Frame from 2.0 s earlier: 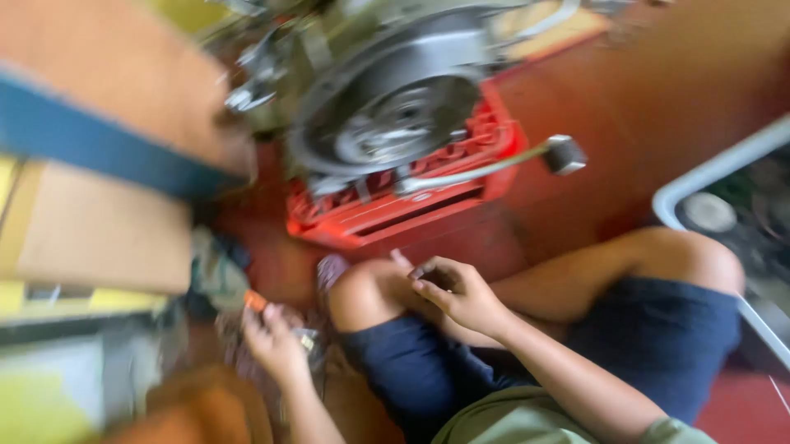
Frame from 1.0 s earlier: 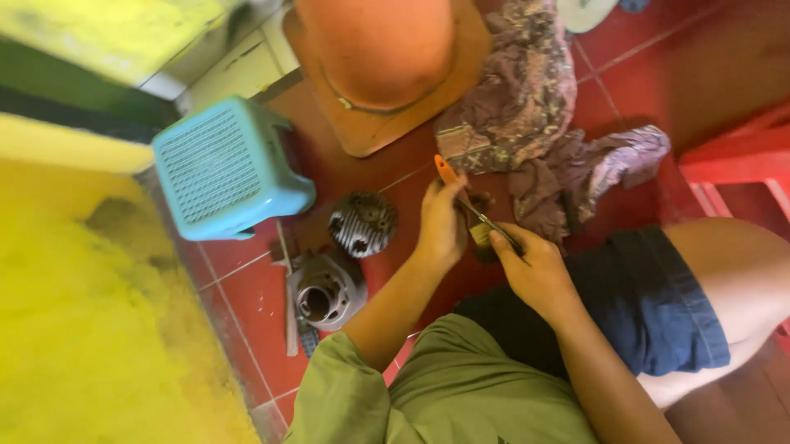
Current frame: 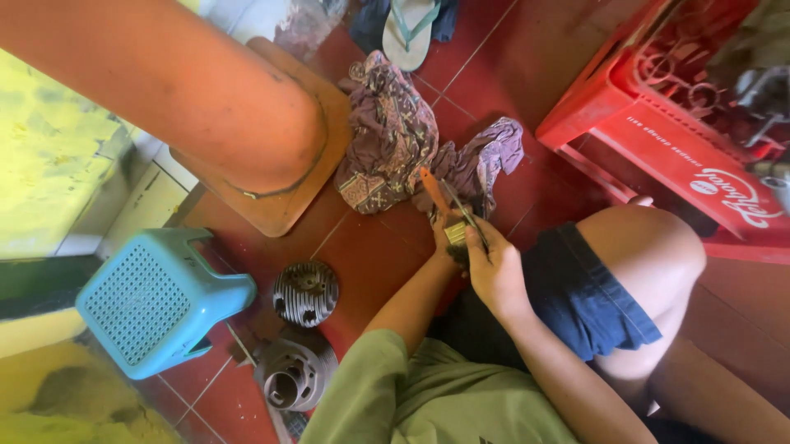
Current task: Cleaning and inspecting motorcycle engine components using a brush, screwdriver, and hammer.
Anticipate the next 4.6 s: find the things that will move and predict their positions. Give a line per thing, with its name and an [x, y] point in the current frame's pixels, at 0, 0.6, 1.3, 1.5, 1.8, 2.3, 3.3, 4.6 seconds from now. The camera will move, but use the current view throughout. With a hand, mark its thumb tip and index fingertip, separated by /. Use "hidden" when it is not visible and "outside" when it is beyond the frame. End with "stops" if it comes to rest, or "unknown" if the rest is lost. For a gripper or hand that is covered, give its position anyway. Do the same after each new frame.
orange-handled paintbrush: [444, 212] [446, 238] [730, 338] [755, 398] [730, 413] [703, 386] [706, 369] outside
metal screwdriver shaft: [464, 216] [480, 230] outside outside outside [764, 374] [770, 385] [689, 247]
black screwdriver handle: hidden [471, 217] outside outside outside [768, 284] [722, 329] [645, 308]
left hand: [453, 204]/[458, 211] [480, 223]/[466, 215] outside outside outside [753, 288]/[770, 270] [711, 335]/[747, 337] [675, 269]/[676, 267]
right hand: [469, 226]/[465, 216] [496, 259]/[480, 239] outside/[763, 374] outside/[786, 429] outside/[764, 440] outside/[732, 419] [751, 361]/[708, 354] [759, 338]/[764, 338]

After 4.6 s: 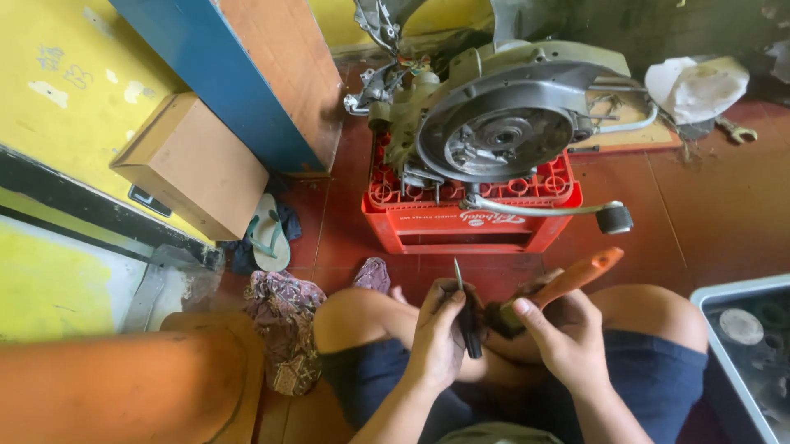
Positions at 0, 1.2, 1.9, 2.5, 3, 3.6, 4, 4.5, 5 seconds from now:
orange-handled paintbrush: [551, 291] [347, 315] outside [303, 436] [354, 330] [582, 230] [636, 191] [580, 184] [515, 260]
metal screwdriver shaft: [458, 275] [316, 334] outside outside hidden hidden hidden hidden hidden
black screwdriver handle: [469, 328] [336, 384] outside outside hidden hidden hidden hidden hidden
left hand: [462, 293]/[464, 291] [323, 353]/[321, 351] outside outside [311, 371]/[307, 359] [465, 134]/[442, 100] [474, 97]/[451, 58] [462, 105]/[437, 100] [480, 243]/[478, 245]
right hand: [519, 302]/[528, 299] [318, 341]/[318, 339] outside outside/[303, 435] [325, 348]/[325, 334] [553, 223]/[558, 208] [608, 170]/[607, 156] [574, 169]/[573, 157] [516, 248]/[496, 254]

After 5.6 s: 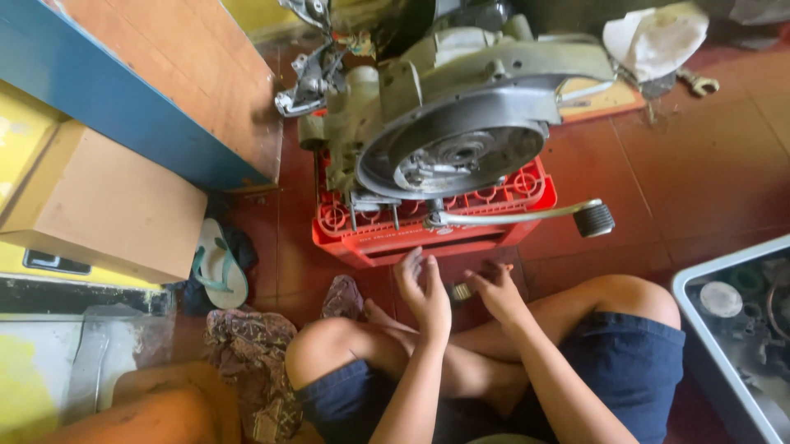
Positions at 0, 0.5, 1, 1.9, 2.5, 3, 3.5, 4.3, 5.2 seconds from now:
grey crankcase half with long studs: [407, 80] [407, 80] [413, 69] [412, 76] [407, 75] [409, 76] [409, 79] [420, 66] [430, 78]
left hand: [430, 258]/[418, 247] [401, 154]/[360, 136] [367, 140]/[368, 136] [352, 172]/[330, 169] [365, 177]/[328, 170] [355, 170]/[338, 183] [358, 174]/[346, 190] [368, 100]/[370, 87] [428, 92]/[404, 64]
right hand: [461, 270]/[483, 261] [538, 132]/[553, 102] [552, 108]/[546, 92] [544, 111]/[517, 115] [560, 111]/[569, 80] [559, 70]/[546, 72] [560, 67]/[551, 71] [555, 73]/[572, 71] [390, 165]/[442, 93]

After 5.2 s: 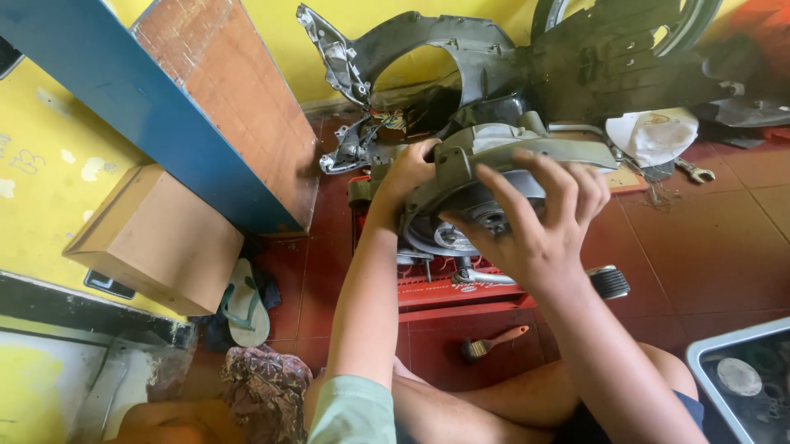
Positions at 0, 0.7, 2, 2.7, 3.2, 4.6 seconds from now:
round crankcase half with kick-start lever: [484, 207] [478, 206] [482, 204] [486, 202] [470, 169] [489, 186]
grey crankcase half with long studs: [457, 150] [446, 151] [449, 151] [452, 155] [403, 152] [412, 172]
left hand: [463, 162]/[441, 139] [447, 162]/[453, 149] [447, 167]/[435, 157] [425, 235]/[377, 213] [433, 239]/[370, 227] [437, 236]/[382, 229]
right hand: [437, 215]/[484, 164] [408, 196]/[437, 146] [461, 205]/[473, 182] [548, 189]/[540, 180] [526, 144]/[522, 155] [543, 157]/[539, 171]

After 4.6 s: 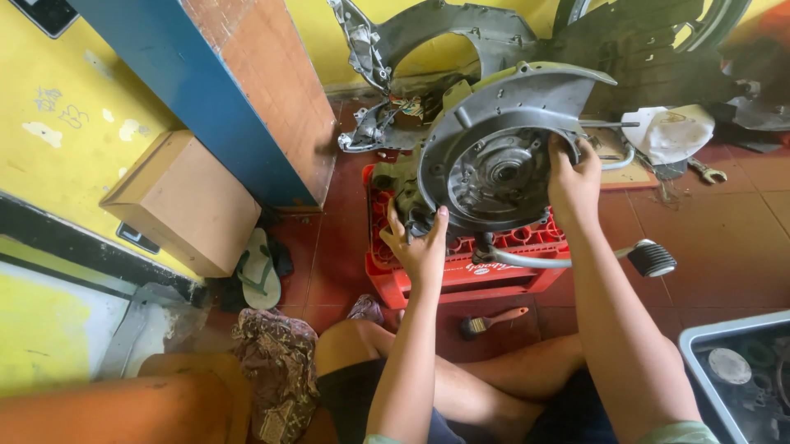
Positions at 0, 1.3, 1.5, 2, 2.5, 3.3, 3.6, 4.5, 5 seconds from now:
round crankcase half with kick-start lever: [497, 163] [482, 181] [484, 192] [489, 204] [485, 203] [498, 205] [506, 205] [523, 201] [526, 231]
grey crankcase half with long studs: [426, 142] [433, 130] [441, 138] [454, 144] [456, 142] [457, 139] [457, 139] [459, 143] [471, 146]
left hand: [445, 208]/[394, 200] [420, 219]/[372, 206] [424, 227]/[374, 212] [431, 237]/[374, 219] [428, 237]/[377, 218] [438, 251]/[377, 218] [434, 248]/[387, 218] [431, 224]/[404, 175] [453, 157]/[456, 129]
right hand: [551, 137]/[546, 151] [537, 166]/[549, 146] [542, 178]/[554, 158] [555, 192]/[565, 171] [546, 193]/[559, 170] [557, 196]/[565, 184] [560, 189]/[566, 183] [573, 193]/[572, 186] [584, 213]/[591, 214]

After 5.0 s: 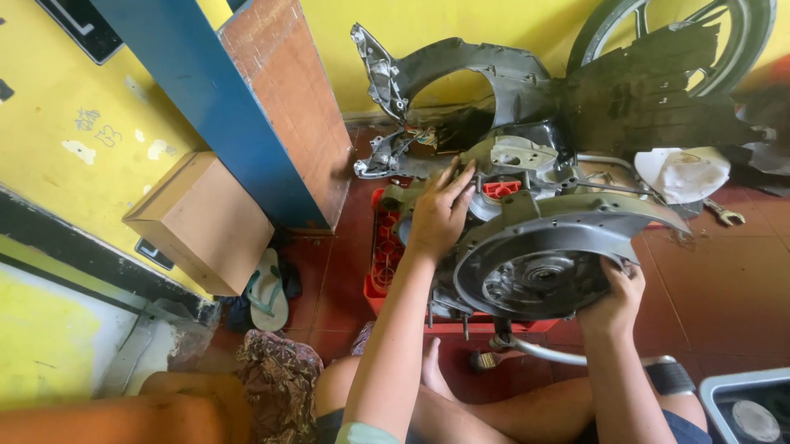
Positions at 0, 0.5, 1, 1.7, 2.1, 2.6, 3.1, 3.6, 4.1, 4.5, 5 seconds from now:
round crankcase half with kick-start lever: [541, 265] [555, 283] [529, 308] [465, 342] [493, 338] [511, 348] [476, 359] [479, 349] [474, 346] [459, 354] [448, 363]
grey crankcase half with long studs: [488, 179] [495, 209] stops
left hand: [471, 189]/[474, 162] [468, 243]/[477, 223] [439, 296]/[439, 286] [388, 325]/[382, 316] [418, 304]/[419, 299] [429, 319]/[429, 313] [405, 341]/[401, 337] [417, 336]/[416, 330] [414, 338]/[417, 339] [404, 348]/[398, 351] [392, 359]/[388, 359]
right hand: [601, 250]/[607, 251] [629, 277]/[633, 285] [574, 285]/[586, 281] [502, 308]/[504, 301] [533, 313]/[541, 316] [546, 320]/[551, 321] [501, 327]/[503, 326] [505, 326]/[509, 326] [500, 324]/[508, 324] [480, 352]/[503, 320] [506, 363]/[503, 349]

